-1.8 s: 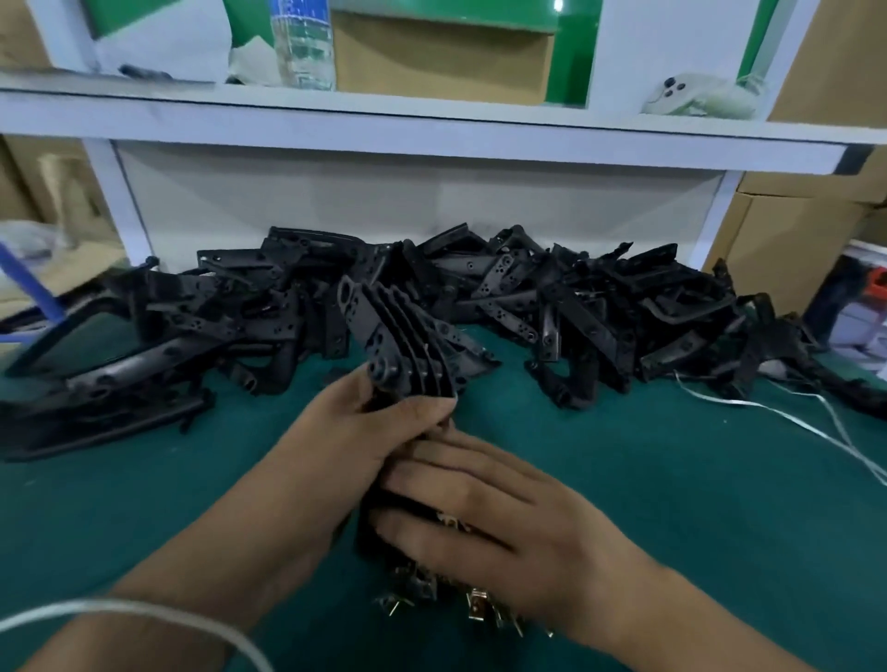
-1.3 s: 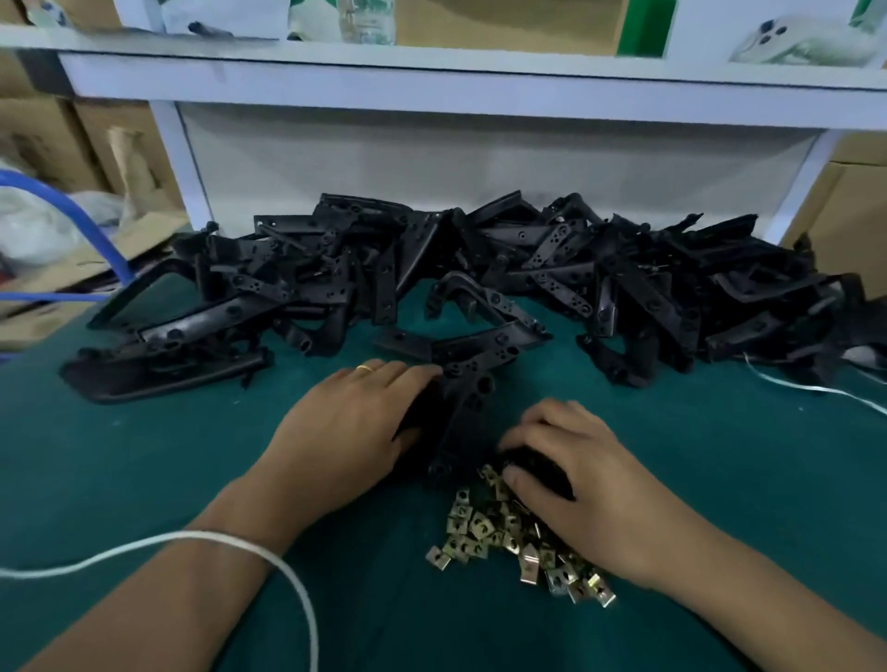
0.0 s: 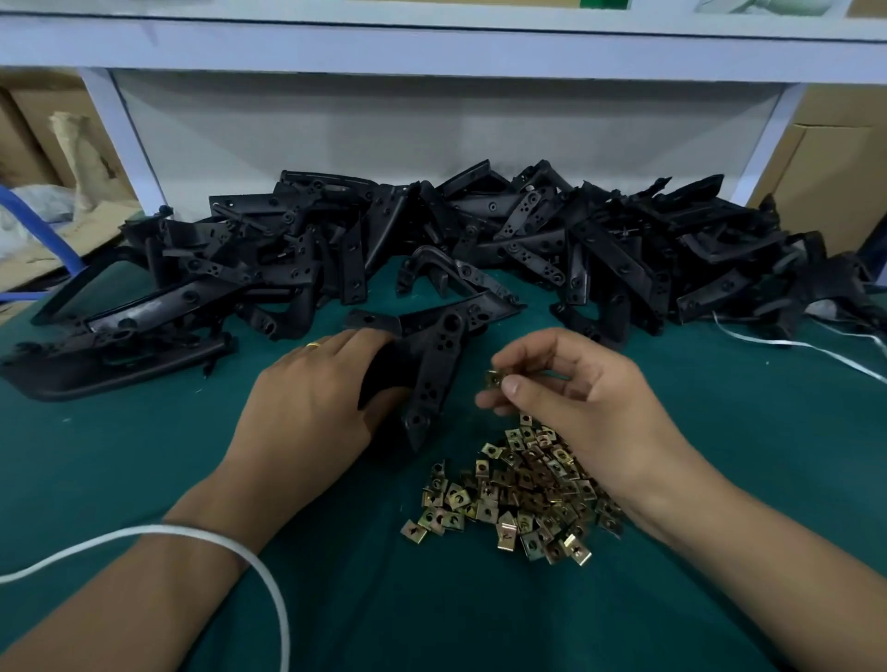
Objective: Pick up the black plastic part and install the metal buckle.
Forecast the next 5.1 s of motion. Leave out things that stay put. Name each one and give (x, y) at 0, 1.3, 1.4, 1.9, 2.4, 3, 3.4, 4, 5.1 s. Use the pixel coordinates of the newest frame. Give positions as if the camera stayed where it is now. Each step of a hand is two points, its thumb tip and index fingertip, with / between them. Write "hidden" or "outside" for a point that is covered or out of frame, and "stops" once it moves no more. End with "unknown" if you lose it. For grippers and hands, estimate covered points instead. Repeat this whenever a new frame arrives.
stack of black plastic handles: (416, 371) (427, 390) (428, 392) (427, 388) (427, 388) (428, 392) (428, 392) (434, 400) (437, 400)
brass metal buckle: (495, 378) (522, 380) (526, 419) (531, 401) (525, 384) (511, 375) (509, 377) (494, 387) (493, 389)
left hand: (397, 393)/(388, 348) (410, 404)/(403, 357) (410, 405)/(403, 359) (414, 403)/(404, 358) (415, 404)/(404, 359) (415, 407)/(404, 360) (414, 405)/(406, 361) (416, 410)/(411, 365) (422, 412)/(416, 364)
right hand: (508, 386)/(501, 370) (508, 393)/(504, 376) (507, 390)/(491, 374) (536, 431)/(501, 361) (527, 400)/(508, 344) (521, 386)/(522, 346) (519, 396)/(520, 352) (502, 404)/(507, 361) (504, 409)/(507, 371)

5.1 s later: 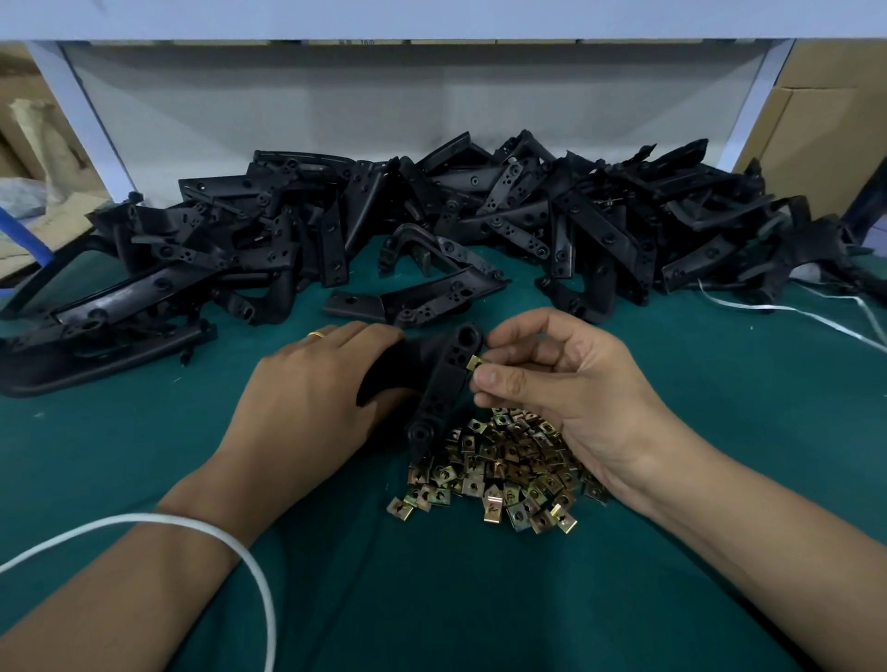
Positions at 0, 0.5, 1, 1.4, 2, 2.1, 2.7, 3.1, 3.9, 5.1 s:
stack of black plastic handles: (420, 378) (428, 392) (426, 409) (423, 412) (377, 336) (386, 344) (396, 351) (396, 350) (409, 358) (403, 351)
brass metal buckle: (474, 363) (473, 376) (475, 410) (465, 408) (402, 304) (414, 314) (428, 326) (428, 325) (442, 328) (436, 320)
brass metal buckle: hidden hidden hidden hidden hidden hidden hidden (445, 397) (459, 384) (458, 375)
left hand: (405, 390)/(397, 343) (398, 407)/(407, 349) (410, 409)/(420, 361) (407, 417)/(420, 364) (361, 355)/(354, 307) (367, 360)/(362, 313) (378, 362)/(367, 316) (382, 364)/(371, 315) (393, 373)/(386, 325) (388, 368)/(381, 317)
right hand: (485, 382)/(488, 344) (482, 391)/(493, 352) (475, 432)/(454, 361) (475, 424)/(454, 381) (499, 373)/(490, 367) (468, 408)/(465, 400) (439, 433)/(453, 426) (453, 400)/(469, 384) (454, 397)/(464, 374) (475, 362)/(467, 378)

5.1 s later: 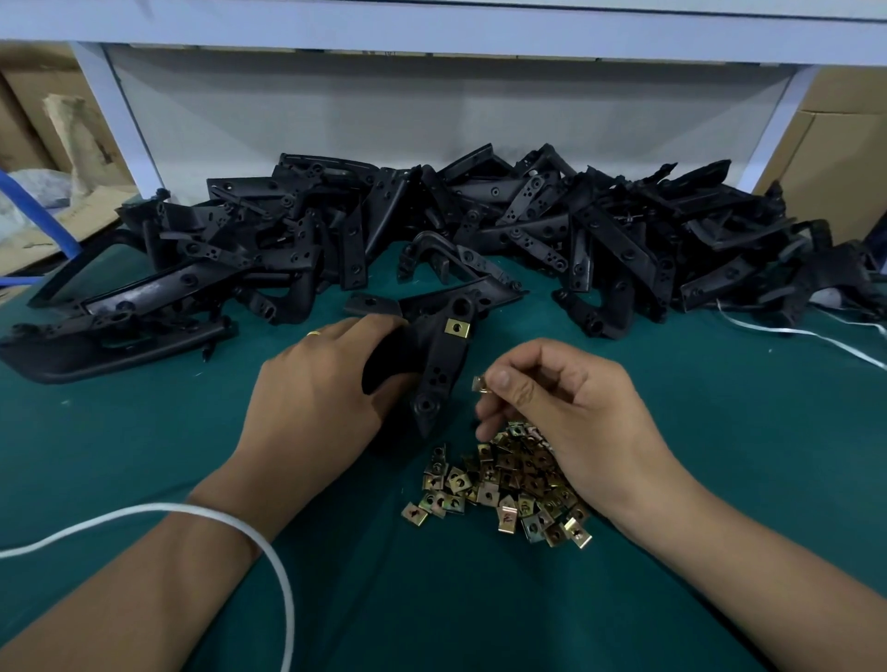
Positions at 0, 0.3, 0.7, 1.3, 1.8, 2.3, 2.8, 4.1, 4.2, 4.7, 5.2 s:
stack of black plastic handles: (423, 358) (435, 365) (437, 367) (447, 378) (444, 368) (439, 362) (431, 356) (439, 366) (437, 364) (441, 368) (439, 376)
brass metal buckle: (457, 328) (472, 339) (473, 341) (484, 353) (477, 343) (474, 335) (467, 322) (475, 333) (473, 331) (478, 340) (480, 344)
brass metal buckle: (480, 384) (472, 391) (467, 396) (471, 403) (477, 395) (477, 391) (494, 374) (484, 390) (484, 389) (479, 394) (470, 397)
left hand: (409, 374)/(403, 323) (419, 379)/(408, 331) (419, 383)/(411, 335) (415, 391)/(408, 347) (417, 387)/(407, 338) (422, 380)/(411, 332) (418, 372)/(415, 322) (421, 381)/(416, 333) (421, 374)/(417, 331) (428, 386)/(418, 338) (418, 393)/(424, 340)
right hand: (497, 372)/(488, 387) (486, 384)/(482, 392) (477, 387)/(492, 384) (482, 388)/(518, 385) (477, 408)/(488, 396) (473, 409)/(492, 396) (485, 394)/(505, 382) (485, 408)/(498, 391) (484, 407)/(497, 391) (479, 413)/(490, 399) (478, 408)/(482, 395)

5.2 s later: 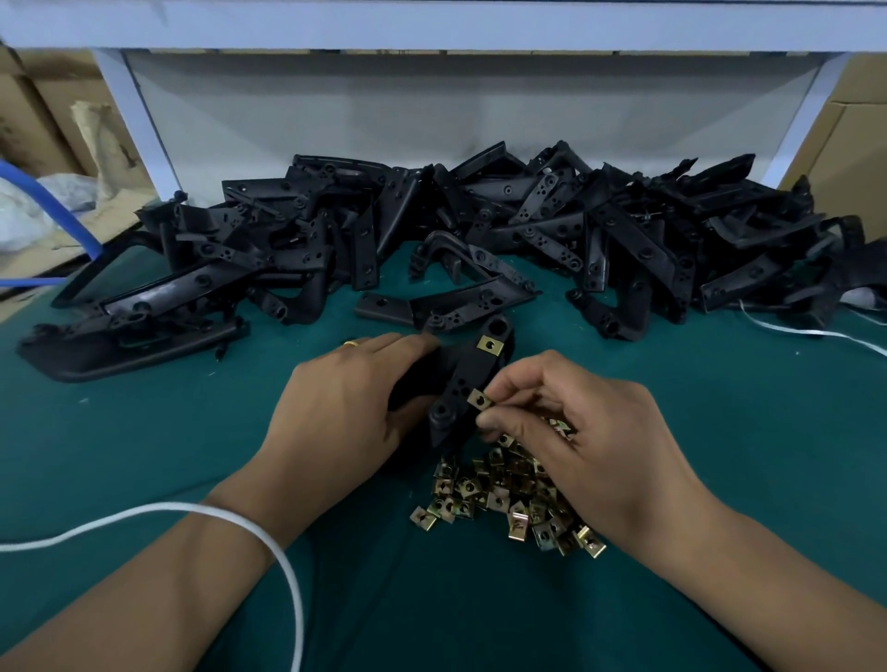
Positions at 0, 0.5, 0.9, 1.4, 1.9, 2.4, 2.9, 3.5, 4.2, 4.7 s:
stack of black plastic handles: (449, 378) (453, 383) (457, 393) (450, 423) (431, 360) (429, 352) (452, 349) (453, 363) (472, 370) (483, 381)
brass metal buckle: (491, 345) (495, 348) (502, 361) (483, 347) (464, 333) (456, 318) (470, 294) (478, 305) (506, 315) hidden
brass metal buckle: (480, 400) (476, 399) (477, 411) (467, 435) (445, 378) (438, 360) (437, 338) (441, 345) (457, 325) (476, 325)
left hand: (427, 395)/(433, 341) (436, 399)/(441, 339) (434, 406)/(442, 349) (453, 415)/(465, 372) (411, 380)/(405, 335) (406, 380)/(395, 347) (460, 390)/(443, 368) (476, 416)/(435, 376) (456, 423)/(434, 407) (497, 426)/(425, 424)
right hand: (487, 412)/(491, 398) (489, 411)/(487, 401) (483, 416)/(496, 400) (463, 430)/(463, 411) (554, 345)/(536, 348) (530, 379)/(540, 383) (553, 343)/(548, 320) (537, 353)/(537, 321) (566, 326)/(558, 312) (551, 334)/(542, 332)

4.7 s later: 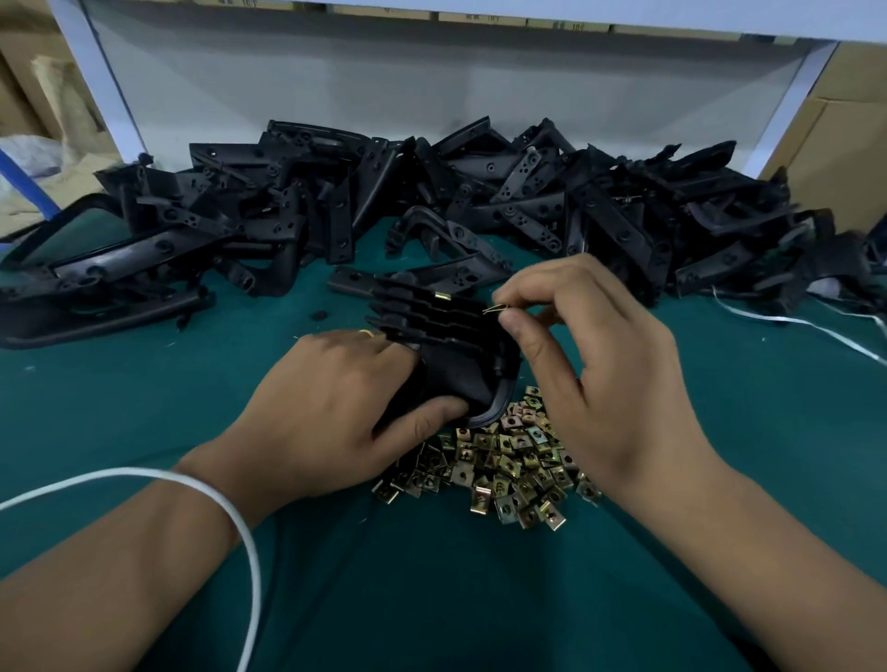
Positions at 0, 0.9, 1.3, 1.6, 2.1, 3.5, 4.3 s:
stack of black plastic handles: (449, 353) (455, 351) (454, 352) (453, 354) (453, 352) (331, 260) (363, 277)
brass metal buckle: hidden hidden hidden hidden (497, 303) (326, 190) (375, 199)
brass metal buckle: (443, 295) (453, 296) (452, 296) (450, 300) (445, 296) (272, 227) (314, 221)
brass metal buckle: (493, 309) (501, 311) (501, 316) (496, 323) (497, 315) (335, 201) (381, 211)
brass metal buckle: hidden hidden hidden hidden hidden (504, 347) (549, 273)
left hand: (462, 399)/(388, 396) (470, 402)/(399, 390) (467, 402)/(402, 388) (464, 398)/(398, 400) (461, 394)/(393, 396) (427, 337)/(366, 313) (441, 350)/(395, 335)
right hand: (520, 307)/(511, 305) (523, 311)/(514, 306) (521, 314)/(514, 307) (519, 322)/(511, 316) (511, 320)/(486, 306) (512, 350)/(506, 335) (568, 285)/(553, 259)

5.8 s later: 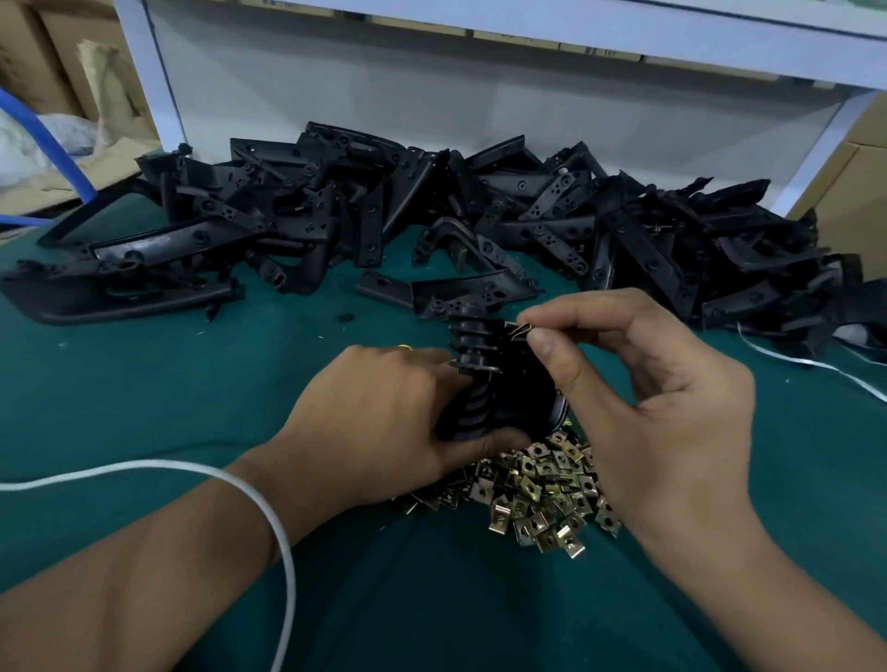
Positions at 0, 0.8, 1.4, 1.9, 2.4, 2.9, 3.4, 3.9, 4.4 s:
stack of black plastic handles: (499, 381) (499, 383) (506, 389) (504, 390) (431, 309) (432, 311) (451, 327) (458, 329) (450, 323)
brass metal buckle: hidden hidden hidden hidden (460, 252) (459, 254) (486, 270) (492, 275) (482, 265)
brass metal buckle: hidden hidden hidden hidden (420, 257) (419, 259) (440, 273) (452, 284) (438, 272)
brass metal buckle: hidden hidden hidden hidden (464, 265) (463, 267) (488, 283) (494, 290) (484, 279)
brass metal buckle: (520, 331) (520, 335) (519, 354) (515, 356) (423, 269) (423, 272) (443, 287) (455, 297) (442, 286)
brass metal buckle: hidden hidden hidden hidden (485, 434) (484, 403) (527, 345) (557, 267) hidden
left hand: (533, 437)/(454, 420) (536, 439)/(451, 413) (523, 448)/(460, 419) (524, 448)/(478, 404) (467, 347)/(385, 362) (461, 351)/(377, 366) (477, 368)/(396, 380) (483, 373)/(412, 383) (476, 358)/(392, 371)
right hand: (537, 342)/(537, 323) (538, 343)/(534, 330) (530, 358)/(528, 306) (527, 358)/(511, 337) (471, 450)/(471, 427) (489, 412)/(496, 405) (540, 354)/(521, 343) (573, 269)/(549, 266) (555, 244)/(531, 219)

